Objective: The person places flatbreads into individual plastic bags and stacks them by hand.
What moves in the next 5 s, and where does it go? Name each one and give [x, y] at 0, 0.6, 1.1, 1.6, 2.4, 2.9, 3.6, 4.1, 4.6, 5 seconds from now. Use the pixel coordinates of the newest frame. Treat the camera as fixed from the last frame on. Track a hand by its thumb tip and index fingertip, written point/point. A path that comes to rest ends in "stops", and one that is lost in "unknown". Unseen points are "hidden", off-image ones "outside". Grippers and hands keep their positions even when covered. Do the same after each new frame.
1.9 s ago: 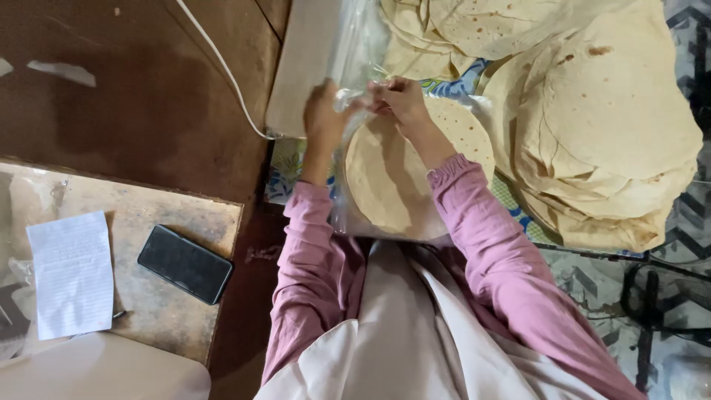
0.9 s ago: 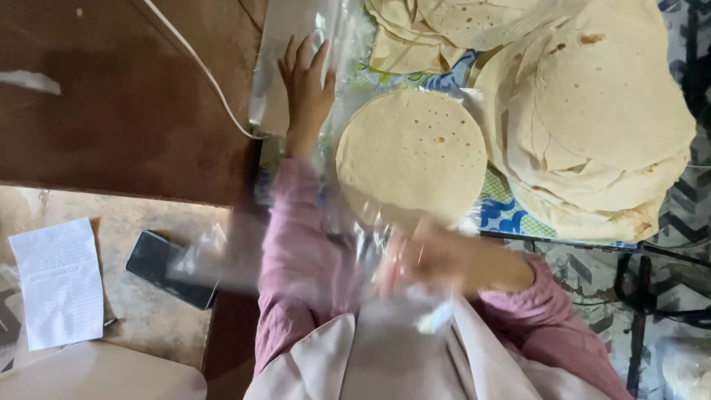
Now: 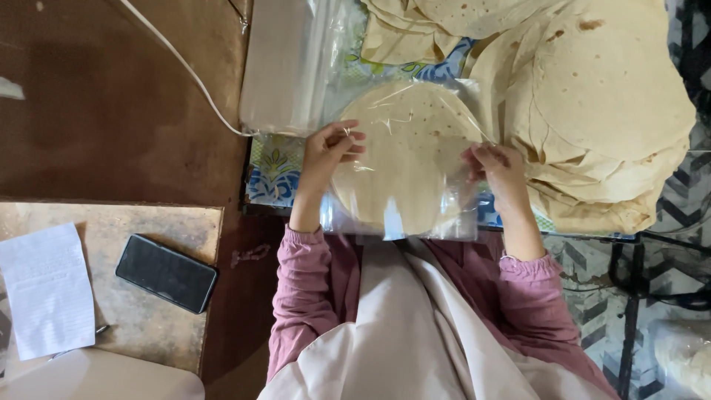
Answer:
round flatbread with brown edge marks: [611, 76] [611, 76] [611, 76] [611, 76] [611, 76] [624, 79] [692, 177] [467, 173] [552, 236] [540, 268]
round flatbread with cluster of dark spots: hidden hidden hidden hidden hidden hidden hidden [453, 189] [541, 241] [517, 257]
left hand: [353, 138]/[358, 122] [337, 122]/[330, 94] [336, 139]/[302, 110] [334, 177]/[313, 150] [401, 189]/[380, 138] [405, 188]/[382, 138] [405, 169]/[384, 141] [393, 220]/[428, 192] [510, 259]/[522, 247] [490, 254]/[498, 244]
right hand: [476, 147]/[468, 154] [481, 127]/[471, 116] [472, 148]/[510, 108] [470, 190]/[497, 138] [532, 115]/[579, 78] [551, 57]/[581, 24] [674, 151]/[657, 136] [465, 204]/[439, 197] [517, 276]/[511, 214] [620, 256]/[579, 223]

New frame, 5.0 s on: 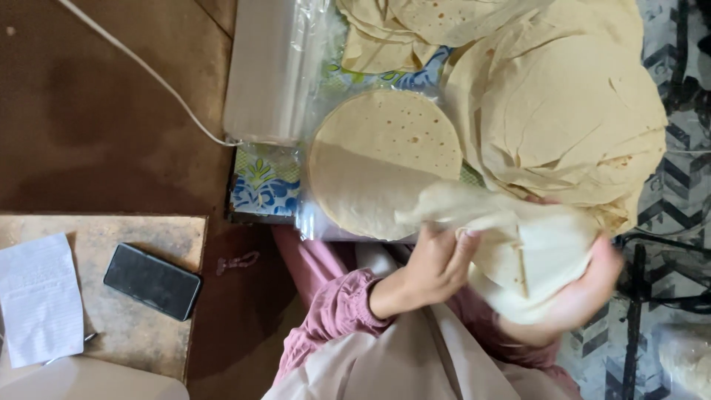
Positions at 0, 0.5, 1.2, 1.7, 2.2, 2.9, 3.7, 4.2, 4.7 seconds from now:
round flatbread with brown edge marks: [522, 250] [510, 223] [686, 198] [595, 98] stops
round flatbread with cluster of dark spots: [500, 239] [481, 211] [382, 210] [385, 280] [394, 254] [411, 153] stops
left hand: [473, 237]/[482, 227] [442, 191]/[457, 194] [311, 221]/[331, 200] [376, 277]/[370, 294] [349, 267]/[362, 204] [358, 138]/[346, 131] [343, 176]/[318, 149] [352, 132]/[335, 110] [400, 181]/[388, 186]
right hand: [599, 236]/[560, 204] [584, 176]/[557, 183] outside [532, 173]/[512, 103] [414, 232]/[398, 207] [460, 127]/[467, 103] [461, 159]/[477, 113] [462, 162]/[475, 126] [399, 232]/[415, 150]

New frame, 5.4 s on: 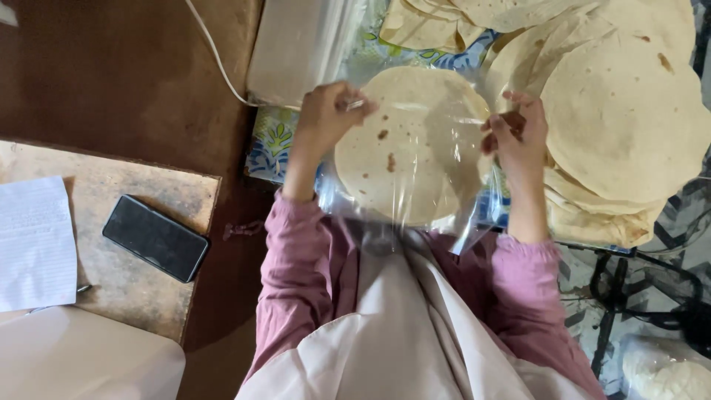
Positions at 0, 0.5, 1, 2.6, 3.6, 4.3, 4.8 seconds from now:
round flatbread with brown edge marks: [625, 119] [625, 119] [625, 119] [684, 152] [419, 137] [419, 133] [418, 143]
clear plastic bag: [413, 161] [410, 148] [412, 144] [434, 145] hidden hidden hidden
left hand: [379, 111]/[365, 107] [355, 71]/[351, 44] [345, 133]/[321, 87] [362, 162]/[350, 139] [360, 132]/[342, 111] [291, 82]/[270, 64] [300, 81]/[274, 57]
right hand: [494, 118]/[504, 98] [487, 115]/[510, 82] [495, 145]/[516, 107] [684, 203]/[689, 193] [483, 129]/[486, 122] [470, 149]/[502, 116] [470, 153]/[501, 119]

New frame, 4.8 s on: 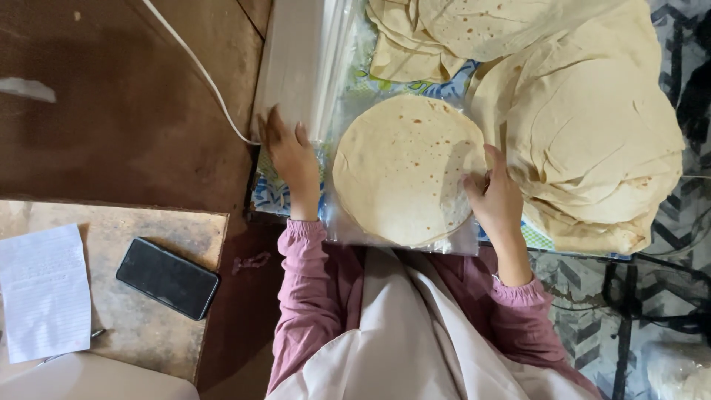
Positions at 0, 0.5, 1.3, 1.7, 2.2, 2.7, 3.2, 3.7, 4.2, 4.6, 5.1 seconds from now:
clear plastic bag: [300, 69] [303, 73] [316, 77] [328, 78] [325, 76] [325, 247] [408, 159] [401, 177] stops
left hand: [299, 125]/[274, 106] [302, 125]/[279, 97] [364, 121]/[347, 112] [294, 89]/[288, 68] [333, 84]/[319, 60] [330, 89]/[316, 69] [325, 166]/[355, 160] [349, 173]/[348, 166] [349, 158]/[337, 154] stops
right hand: [464, 180]/[490, 147] [464, 183]/[488, 151] [361, 100]/[365, 84] [372, 101]/[380, 98] [362, 106]/[363, 97] [406, 230]/[388, 231] [464, 180]/[479, 149] [459, 192]/[461, 147] [476, 169]/[480, 140] [476, 171]/[471, 142] [456, 150]/[462, 133]

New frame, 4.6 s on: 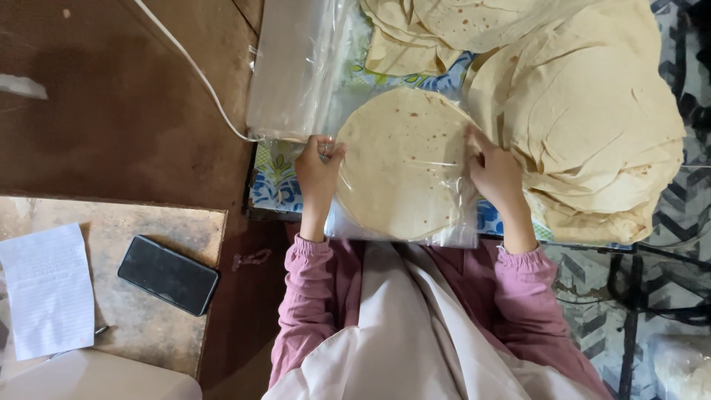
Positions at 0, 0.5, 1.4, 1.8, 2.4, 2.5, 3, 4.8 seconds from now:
clear plastic bag: [403, 164] [404, 165] [406, 165] [410, 162] [424, 164] stops
left hand: [345, 146]/[331, 143] [345, 145]/[333, 145] [328, 174]/[329, 175] [329, 178]/[329, 176] [319, 197]/[313, 194] [322, 197]/[316, 192] [350, 196]/[346, 190] [378, 196]/[367, 177]
right hand: [475, 157]/[470, 128] [454, 135]/[460, 118] [485, 130]/[503, 97] [439, 152]/[448, 121] [564, 145]/[594, 131] [589, 146]/[602, 145] [637, 160]/[650, 137] unknown

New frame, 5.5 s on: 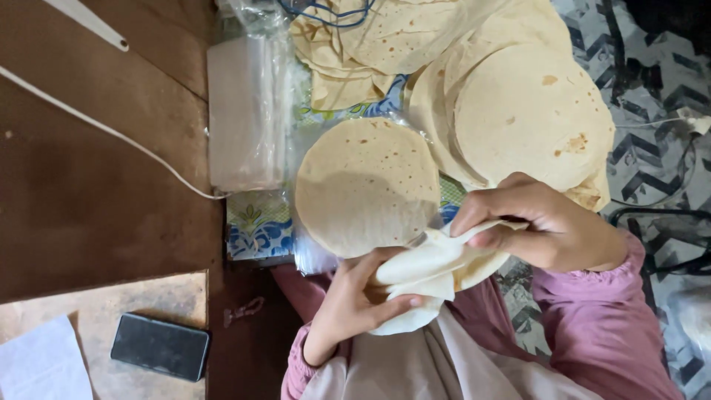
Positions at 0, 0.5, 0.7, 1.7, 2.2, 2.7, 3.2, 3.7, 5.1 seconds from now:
pale creased flatbread: [428, 278] [373, 226] [358, 221] [323, 273] [419, 353] [363, 262] [357, 144] [365, 178] [351, 184]
flatbread with round brown spot: [461, 264] [421, 255] [425, 240] [515, 104] [530, 106] stops
left hand: [418, 306]/[412, 267] [425, 273]/[389, 224] [414, 275]/[396, 243] [326, 310]/[308, 248] [351, 366]/[364, 328] [341, 287]/[339, 242] [323, 201]/[326, 193] [321, 229]/[330, 221] [409, 269]/[398, 247]
right hand: [474, 239]/[460, 239] [445, 255]/[418, 231] [437, 281]/[413, 246] [542, 76]/[531, 70] [513, 244]/[426, 308] [424, 213]/[414, 212] [438, 162]/[415, 164] [429, 221]/[398, 206] [404, 247]/[447, 157]

